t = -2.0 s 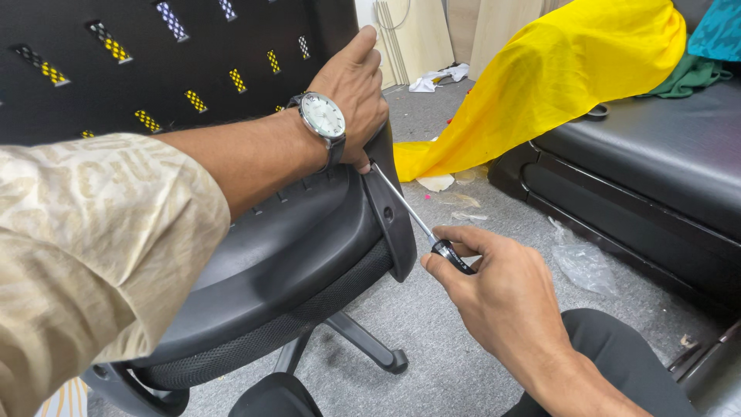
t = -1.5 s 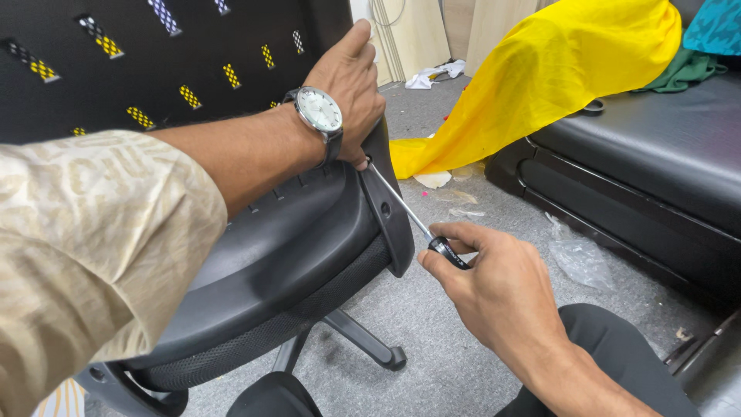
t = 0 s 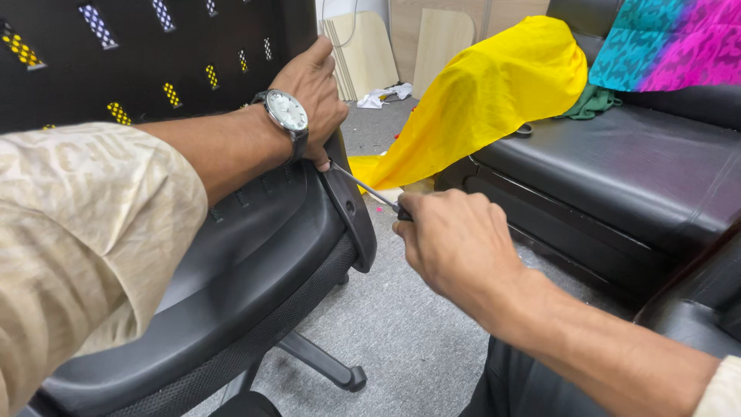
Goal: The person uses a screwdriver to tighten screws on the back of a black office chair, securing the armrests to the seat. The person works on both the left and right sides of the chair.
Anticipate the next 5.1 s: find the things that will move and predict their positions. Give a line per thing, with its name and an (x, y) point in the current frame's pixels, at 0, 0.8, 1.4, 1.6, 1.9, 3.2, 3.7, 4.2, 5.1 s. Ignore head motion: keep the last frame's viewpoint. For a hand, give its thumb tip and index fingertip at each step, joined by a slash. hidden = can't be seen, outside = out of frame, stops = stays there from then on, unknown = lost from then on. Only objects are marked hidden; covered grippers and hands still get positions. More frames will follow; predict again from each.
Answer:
black-handled screwdriver: (399, 210) (396, 203) (397, 191) (395, 205) (397, 223) (401, 226) (404, 226) (400, 214) (403, 214)
black office chair: (232, 214) (214, 203) (216, 203) (216, 207) (216, 208) (233, 202) (238, 204) stops
left hand: (312, 173)/(303, 111) (294, 171)/(335, 157) (309, 165)/(331, 149) (312, 165)/(334, 151) (307, 173)/(327, 147) (308, 171)/(330, 137) (313, 173)/(330, 141) (310, 185)/(328, 141) (311, 184)/(327, 142)
right hand: (398, 227)/(409, 220) (393, 217)/(401, 201) (397, 208)/(403, 185) (386, 216)/(392, 198) (385, 231)/(394, 218) (398, 236)/(401, 220) (403, 238)/(401, 212) (400, 226)/(402, 203) (399, 222)/(402, 203)

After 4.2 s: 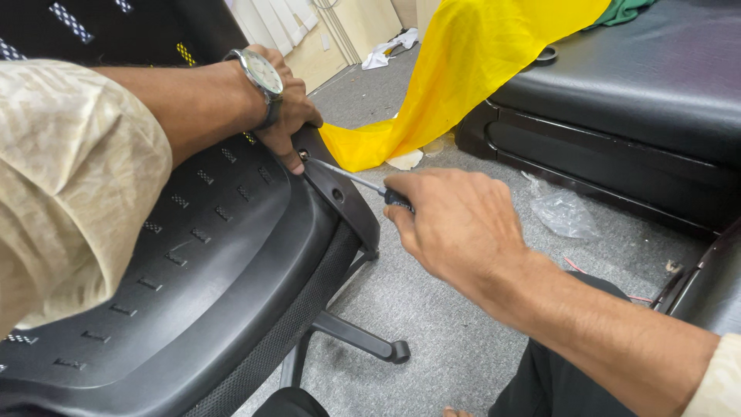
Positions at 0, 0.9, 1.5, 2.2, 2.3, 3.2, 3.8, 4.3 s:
black office chair: (223, 213) (227, 211) (220, 211) (216, 212) (210, 209) (212, 218) (206, 217) (217, 214)
right hand: (390, 211)/(392, 182) (388, 206)/(390, 182) (390, 180)/(395, 206) (380, 175)/(375, 202) (379, 181)/(387, 195) (387, 211)/(389, 200) (380, 168)/(375, 195) (390, 213)/(397, 201)

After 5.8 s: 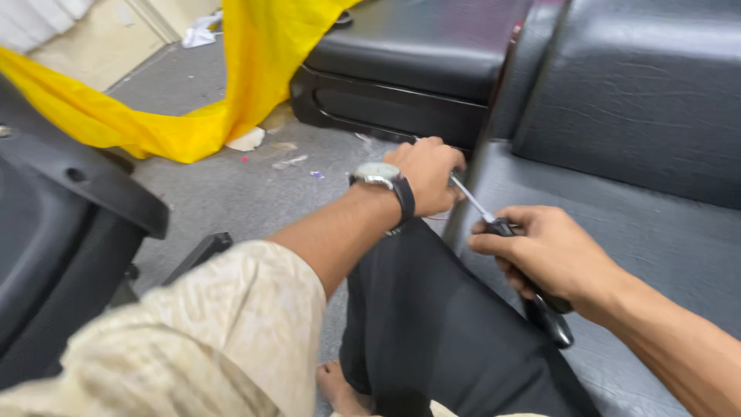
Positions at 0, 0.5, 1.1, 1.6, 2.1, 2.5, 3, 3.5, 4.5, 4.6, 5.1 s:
black-handled screwdriver: (493, 224) (608, 287) (602, 283) (312, 151) (173, 157) (160, 159) (167, 152) (177, 159) (212, 210) (220, 210) (209, 201)
black office chair: (35, 232) (35, 232) (35, 232) (35, 232) outside outside outside outside stops
silver screw: hidden (569, 287) (416, 221) (279, 163) (146, 176) (146, 175) (147, 173) (137, 174) (110, 175) (118, 170) (113, 168)
left hand: (458, 196)/(458, 167) (559, 288)/(570, 268) (567, 279)/(566, 272) (277, 168)/(273, 153) (93, 161)/(76, 140) (125, 172)/(83, 162) (129, 167)/(102, 167) (138, 165)/(111, 170) (165, 186)/(152, 195) (169, 183)/(150, 188) (165, 171)/(157, 179)
right hand: (470, 238)/(475, 241) (591, 304)/(594, 295) (570, 286)/(577, 296) (288, 167)/(292, 174) (150, 178)/(165, 180) (135, 179)/(152, 179) (146, 178)/(158, 163) (155, 174)/(168, 173) (206, 224)/(212, 204) (213, 219)/(214, 205) (221, 222)/(231, 191)

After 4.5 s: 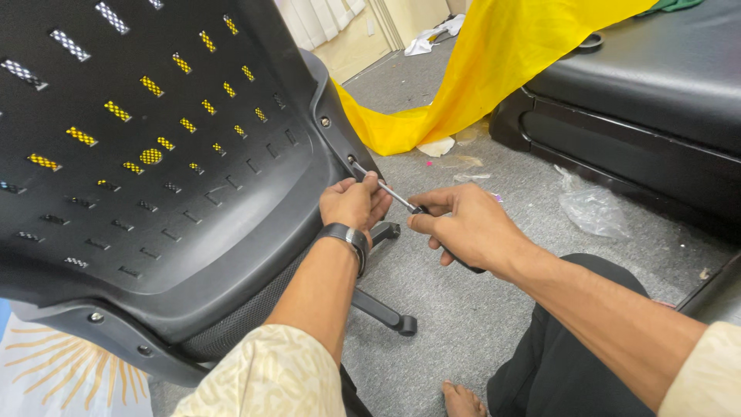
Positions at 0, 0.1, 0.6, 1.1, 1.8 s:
black-handled screwdriver: (416, 211) (422, 213) (418, 203) (421, 163) (435, 154)
black office chair: (191, 217) (191, 217) (191, 217) (211, 202) (211, 205)
silver screw: (352, 162) (358, 159) (357, 157) (357, 138) (366, 144)
left hand: (373, 177)/(358, 181) (377, 175)/(359, 175) (377, 164)/(367, 169) (255, 255)/(215, 249) (175, 311)/(87, 333)
right hand: (411, 223)/(413, 205) (418, 221)/(414, 206) (424, 225)/(438, 199) (427, 168)/(438, 161) (435, 160)/(451, 149)

